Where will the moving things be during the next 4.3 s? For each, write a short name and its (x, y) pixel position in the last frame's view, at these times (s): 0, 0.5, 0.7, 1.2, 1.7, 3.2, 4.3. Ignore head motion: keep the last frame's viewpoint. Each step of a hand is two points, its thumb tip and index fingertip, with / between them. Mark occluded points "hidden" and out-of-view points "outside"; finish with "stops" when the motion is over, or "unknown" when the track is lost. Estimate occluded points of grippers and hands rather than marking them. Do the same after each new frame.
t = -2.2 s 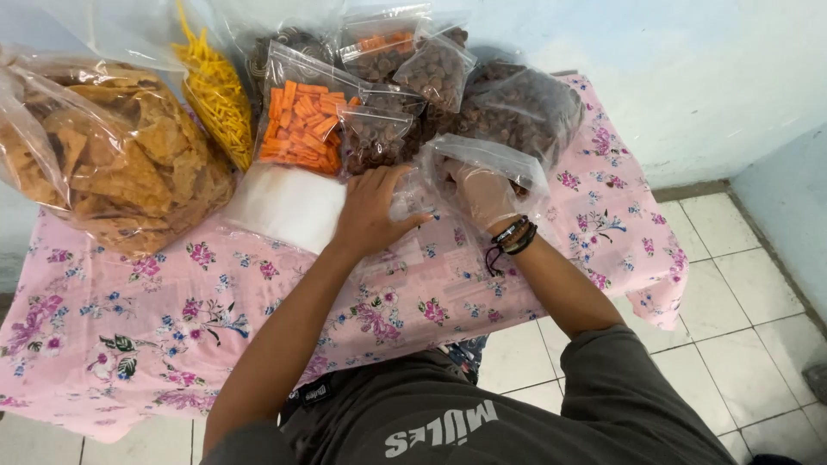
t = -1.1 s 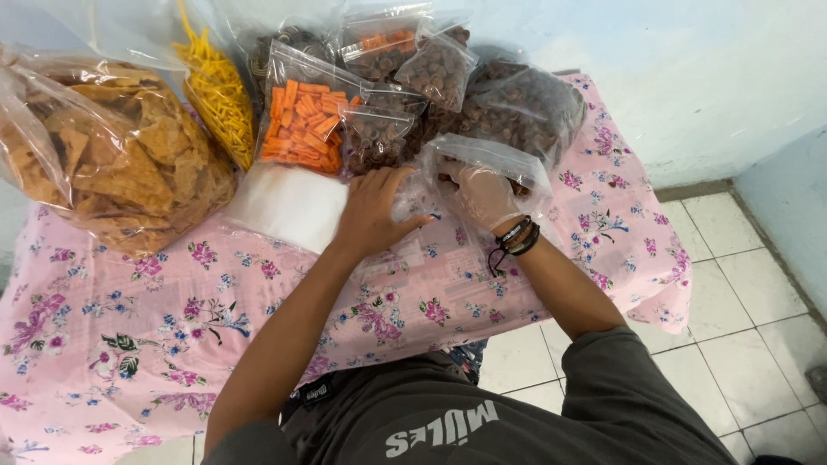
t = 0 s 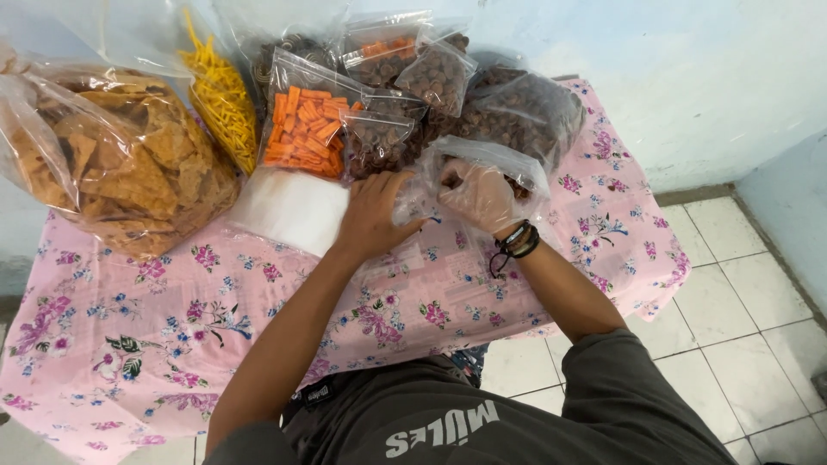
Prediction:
right hand: (446, 186)/(449, 188) (416, 193)/(420, 177) (416, 194)/(420, 178) (424, 188)/(419, 177) (418, 189)/(411, 186) (452, 187)/(460, 192) (424, 182)/(419, 172)

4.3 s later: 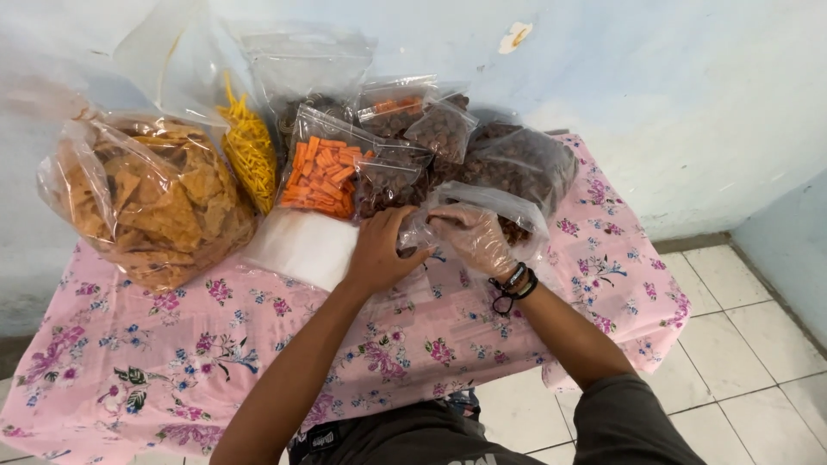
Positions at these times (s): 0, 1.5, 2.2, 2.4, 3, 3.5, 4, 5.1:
small clear zip bag of brown snacks: (412, 236) (413, 240) (416, 242) (417, 241) (420, 244) stops
left hand: (431, 257)/(415, 211) (433, 261)/(417, 213) (432, 265)/(421, 218) (432, 265)/(423, 219) (439, 266)/(423, 218) (441, 267)/(423, 221) (442, 266)/(422, 221) (442, 272)/(428, 225)
right hand: (429, 221)/(426, 212) (438, 227)/(433, 223) (464, 232)/(468, 231) (452, 230)/(454, 228) (427, 226)/(430, 215) (433, 225)/(437, 216) (430, 233)/(431, 222) (451, 235)/(457, 230)

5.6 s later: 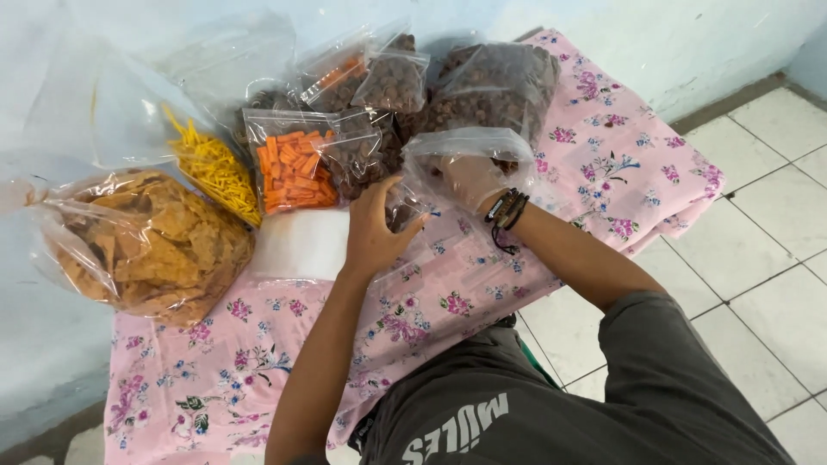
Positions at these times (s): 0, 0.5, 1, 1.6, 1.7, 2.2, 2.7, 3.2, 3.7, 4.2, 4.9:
right hand: (433, 185)/(436, 171) (475, 164)/(478, 169) (444, 183)/(443, 172) (438, 178)/(437, 166) (441, 179)/(441, 170) (442, 182)/(446, 168) (413, 165)/(410, 159) (408, 168)/(407, 161) (413, 174)/(401, 163) (408, 187)/(404, 171) (448, 180)/(451, 169)

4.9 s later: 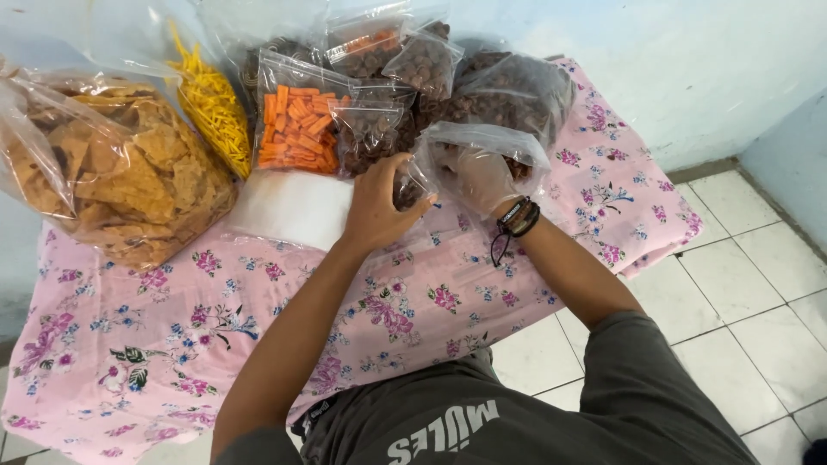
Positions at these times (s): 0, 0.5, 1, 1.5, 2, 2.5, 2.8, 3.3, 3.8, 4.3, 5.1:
small clear zip bag of brown snacks: (411, 186) (410, 186) (410, 185) (409, 182) (407, 159) (402, 72) (334, 126) (424, 62) (351, 100) (407, 171) (411, 183)
left hand: (431, 207)/(410, 159) (431, 207)/(409, 160) (430, 205)/(406, 157) (430, 203)/(405, 156) (434, 174)/(408, 130) (433, 87)/(390, 20) (367, 134)/(323, 77) (454, 70)/outside (385, 122)/(340, 44) (421, 191)/(401, 134) (429, 202)/(408, 152)
right hand: (450, 175)/(455, 166) (422, 160)/(427, 146) (426, 167)/(424, 157) (413, 162)/(412, 150) (480, 101)/(506, 96) (454, 150)/(453, 162) (444, 160)/(437, 153) (442, 167)/(438, 153) (452, 167)/(445, 165) (438, 156)/(429, 140) (474, 154)/(475, 167)

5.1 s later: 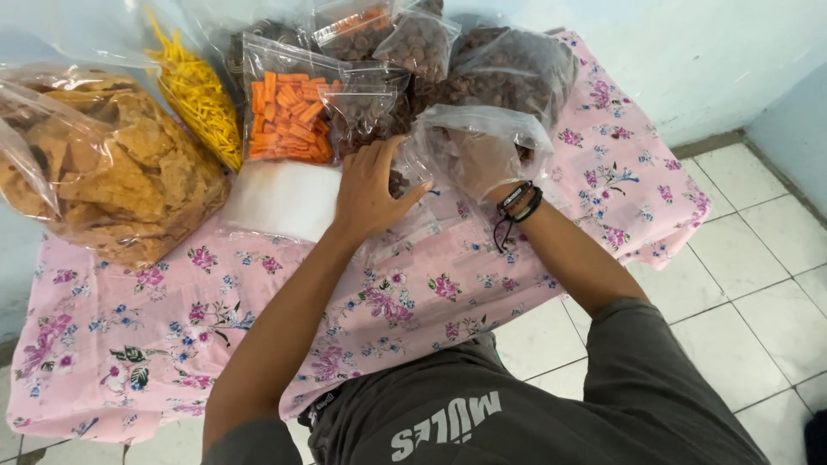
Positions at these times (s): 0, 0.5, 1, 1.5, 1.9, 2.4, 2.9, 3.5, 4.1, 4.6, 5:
handful of brown snack pieces: hidden hidden (445, 148) (443, 149) (446, 136) (434, 144) (434, 150) (430, 156) hidden hidden hidden
right hand: (472, 139)/(473, 151) (449, 158)/(451, 154) (440, 156)/(432, 138) (439, 155)/(430, 137) (429, 142)/(423, 129) (415, 160)/(412, 135) (416, 170)/(416, 144) (418, 160)/(410, 154) (411, 161)/(418, 148) (420, 165)/(408, 167) (431, 166)/(436, 155)

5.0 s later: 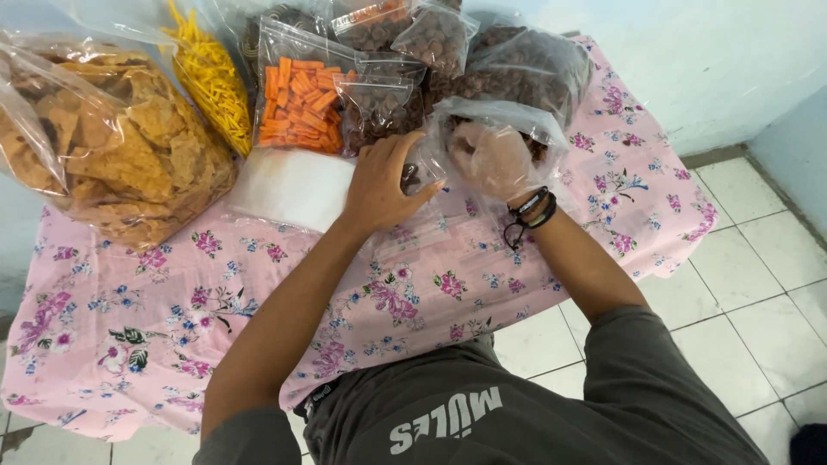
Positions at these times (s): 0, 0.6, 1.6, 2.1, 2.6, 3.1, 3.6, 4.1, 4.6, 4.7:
right hand: (444, 162)/(449, 151) (462, 161)/(463, 156) (444, 137)/(442, 142) (446, 131)/(444, 137) (454, 130)/(441, 124) (459, 118)/(449, 128) (459, 117)/(451, 128) (461, 120)/(453, 131) (457, 124)/(447, 137) (445, 131)/(442, 142)

